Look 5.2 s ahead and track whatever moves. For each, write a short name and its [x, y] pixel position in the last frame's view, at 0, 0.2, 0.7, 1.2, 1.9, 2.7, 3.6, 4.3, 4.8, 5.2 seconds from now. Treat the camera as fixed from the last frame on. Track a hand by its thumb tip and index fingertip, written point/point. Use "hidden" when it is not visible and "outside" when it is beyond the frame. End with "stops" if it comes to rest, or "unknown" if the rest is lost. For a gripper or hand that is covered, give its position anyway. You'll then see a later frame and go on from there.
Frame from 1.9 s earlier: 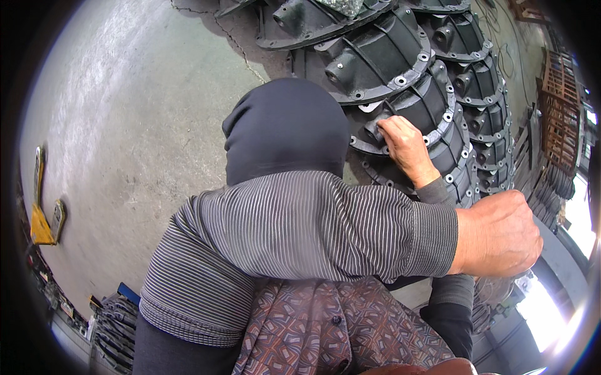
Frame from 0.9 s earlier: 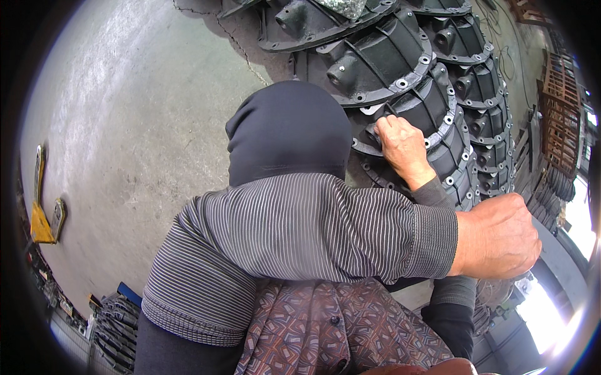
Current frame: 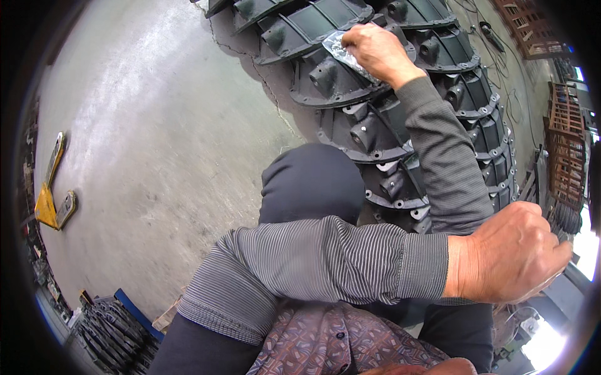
clear plastic bag of small metal fittings: [346, 51] [350, 44] [350, 46] [349, 46] [356, 43] [407, 115] stops
small silver metal fitting: hidden hidden hidden hidden hidden [443, 224] [430, 226] [422, 223] hidden hidden
left hand: [543, 270]/[536, 264] [551, 258]/[541, 253] [544, 259]/[538, 251] [542, 261]/[538, 250] [539, 259]/[533, 252] [562, 217]/[553, 214] [537, 218]/[528, 213] [535, 218]/[524, 217] [532, 226]/[523, 223] [535, 222]/[524, 222]
right hand: [349, 46]/[348, 41] [348, 51]/[345, 48] [350, 48]/[351, 46] [352, 50]/[354, 47] [342, 50]/[348, 44] [441, 221]/[439, 220] [432, 229]/[431, 223] [423, 227]/[424, 223] stops

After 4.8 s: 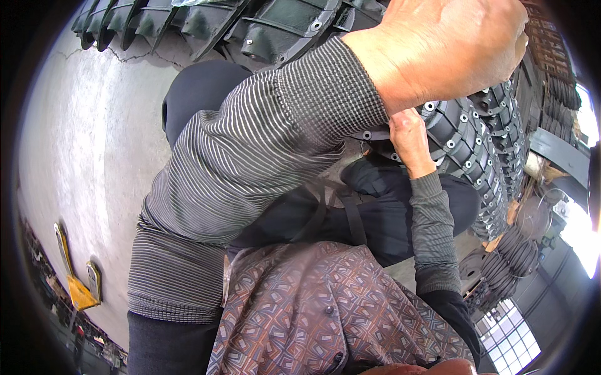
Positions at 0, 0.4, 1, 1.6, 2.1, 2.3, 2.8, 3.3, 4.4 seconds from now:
left hand: [510, 28]/[492, 30] [512, 25]/[495, 31] [524, 38]/[505, 36] [518, 41]/[500, 41] [509, 42]/[493, 41] [505, 51]/[496, 38] [489, 49]/[483, 42] [486, 54]/[481, 47] [512, 55]/[498, 49]

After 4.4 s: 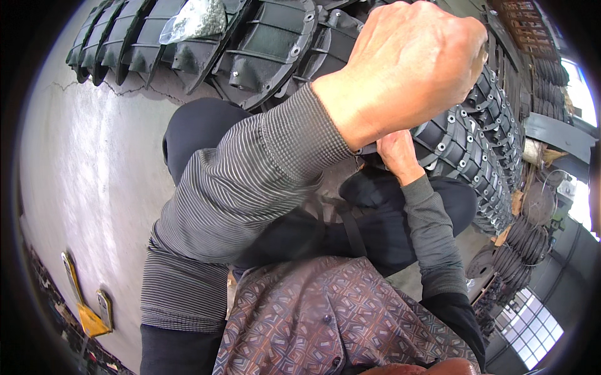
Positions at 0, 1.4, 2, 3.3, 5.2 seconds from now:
left hand: [475, 49]/[461, 46] [469, 54]/[461, 57] [470, 62]/[460, 63] [470, 66]/[459, 67] [475, 69]/[458, 71]
right hand: [376, 129]/[381, 129] [376, 124]/[377, 118] [376, 124]/[377, 117] [380, 125]/[381, 119] [382, 132]/[381, 126]

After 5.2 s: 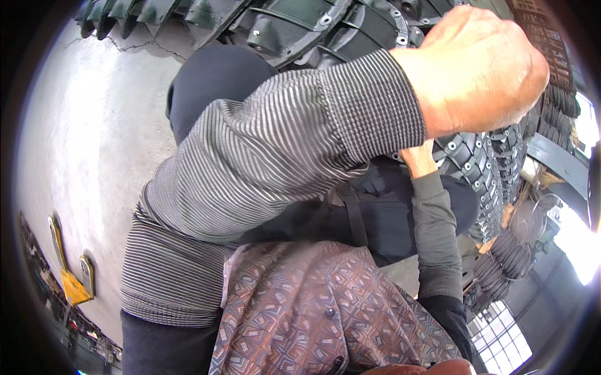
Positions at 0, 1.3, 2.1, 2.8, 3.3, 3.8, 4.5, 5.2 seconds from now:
left hand: [520, 84]/[504, 80] outside outside outside outside outside outside outside
right hand: [398, 119]/[398, 113] [488, 124]/[477, 137] [463, 123]/[463, 138] [441, 114]/[445, 124] [436, 111]/[440, 120] outside outside outside

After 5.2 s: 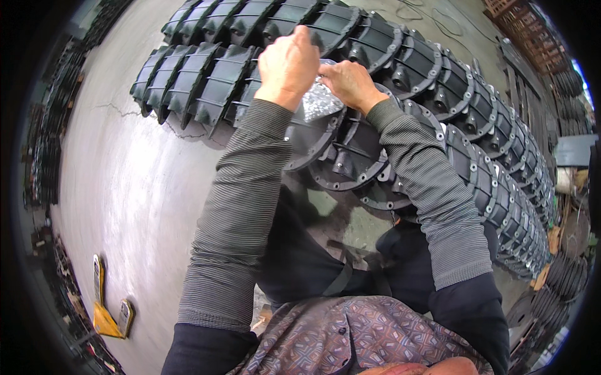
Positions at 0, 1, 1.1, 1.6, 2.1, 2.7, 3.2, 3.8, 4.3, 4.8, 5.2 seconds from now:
clear plastic bag of small metal fittings: [320, 97] [325, 79] stops
small silver metal fitting: hidden [490, 206] [483, 208] [439, 209] [431, 204] [430, 200] [428, 200] [430, 199] [433, 201] stops
left hand: [315, 47]/[303, 36] [425, 83]/[419, 72] [436, 92]/[430, 82] [447, 115]/[441, 106] [448, 116]/[443, 111] [436, 116]/[436, 105] [439, 139]/[441, 125] [434, 148]/[433, 133] [428, 141]/[417, 135] [427, 146]/[418, 139] [429, 146]/[419, 140]
right hand: [321, 81]/[325, 79] [490, 208]/[488, 203] [482, 211]/[481, 207] [441, 210]/[442, 206] [432, 208]/[433, 206] [430, 206]/[433, 207] [428, 204]/[433, 204] [430, 200]/[435, 202] [432, 203]/[437, 203] stops

